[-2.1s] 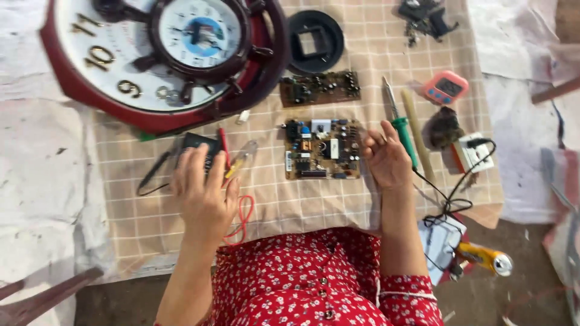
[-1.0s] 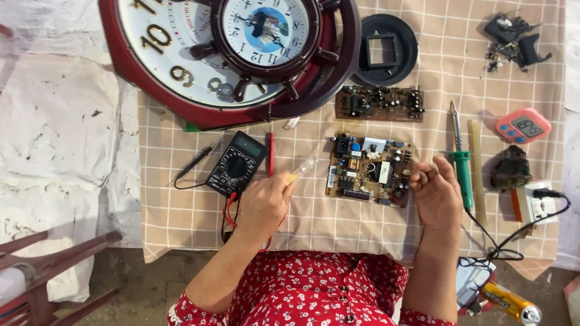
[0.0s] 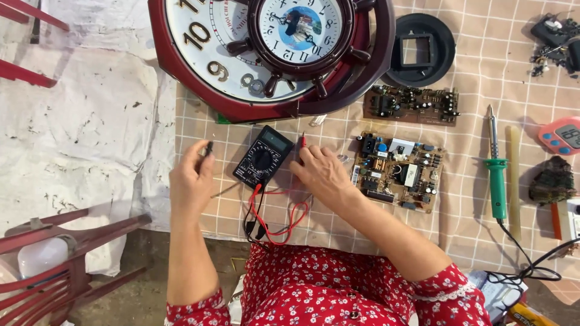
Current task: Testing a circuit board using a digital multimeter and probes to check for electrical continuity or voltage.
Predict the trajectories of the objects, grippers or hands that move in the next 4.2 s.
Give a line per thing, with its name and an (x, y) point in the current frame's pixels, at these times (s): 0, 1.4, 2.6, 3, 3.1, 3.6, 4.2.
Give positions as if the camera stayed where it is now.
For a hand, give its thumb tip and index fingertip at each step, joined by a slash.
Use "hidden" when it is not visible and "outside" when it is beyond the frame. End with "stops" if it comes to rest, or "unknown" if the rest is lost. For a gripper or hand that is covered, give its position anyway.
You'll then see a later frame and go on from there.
red test probe: (303, 147) (502, 204) (484, 193) (481, 199) (479, 196) (478, 179) (477, 172)
black test probe: (206, 153) (342, 178) (309, 141) (208, 260) (292, 164) (342, 149) (348, 144)
left hand: (219, 163)/(215, 150) (341, 186)/(355, 168) (323, 130)/(329, 133) (206, 161)/(219, 161) (289, 159)/(301, 162) (350, 147)/(347, 149) (357, 143)/(358, 146)
right hand: (308, 169)/(297, 168) (521, 223)/(509, 222) (501, 207)/(492, 204) (494, 203)/(488, 205) (505, 210)/(493, 210) (517, 189)/(497, 188) (514, 184)/(500, 181)

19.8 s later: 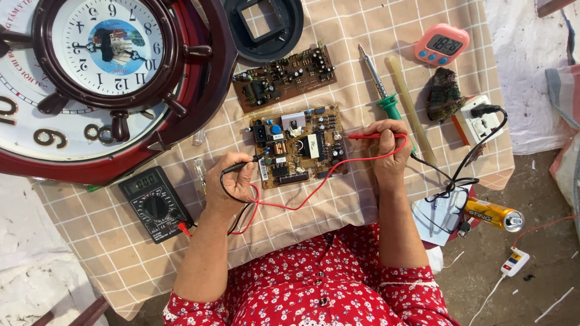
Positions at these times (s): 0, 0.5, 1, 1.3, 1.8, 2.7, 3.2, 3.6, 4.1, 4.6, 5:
right hand: (389, 129)/(380, 130) (389, 128)/(380, 130) (392, 130)/(382, 132) (388, 131)/(377, 133) (383, 128)/(371, 129) (389, 137)/(375, 142) (387, 131)/(378, 139) (389, 132)/(379, 140) (389, 131)/(380, 139) (391, 133)/(381, 141) (384, 131)/(375, 139)

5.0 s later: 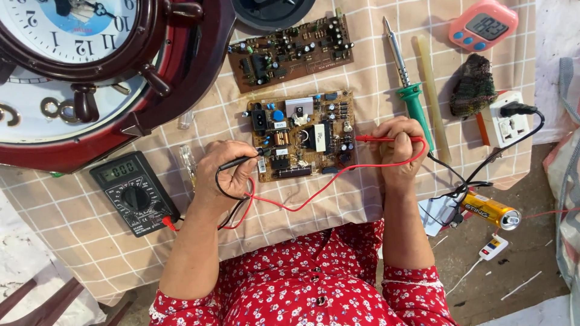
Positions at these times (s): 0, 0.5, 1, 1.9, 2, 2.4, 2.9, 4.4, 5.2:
red test probe: (375, 139) (375, 138) (378, 141) (381, 143) (382, 143) (374, 144) (374, 142) (372, 159) (370, 159)
right hand: (406, 132)/(392, 138) (407, 130)/(393, 135) (408, 134)/(393, 139) (410, 137)/(394, 143) (413, 138)/(396, 143) (399, 138)/(385, 145) (401, 137)/(387, 141) (396, 162)/(384, 162) (391, 162)/(379, 161)

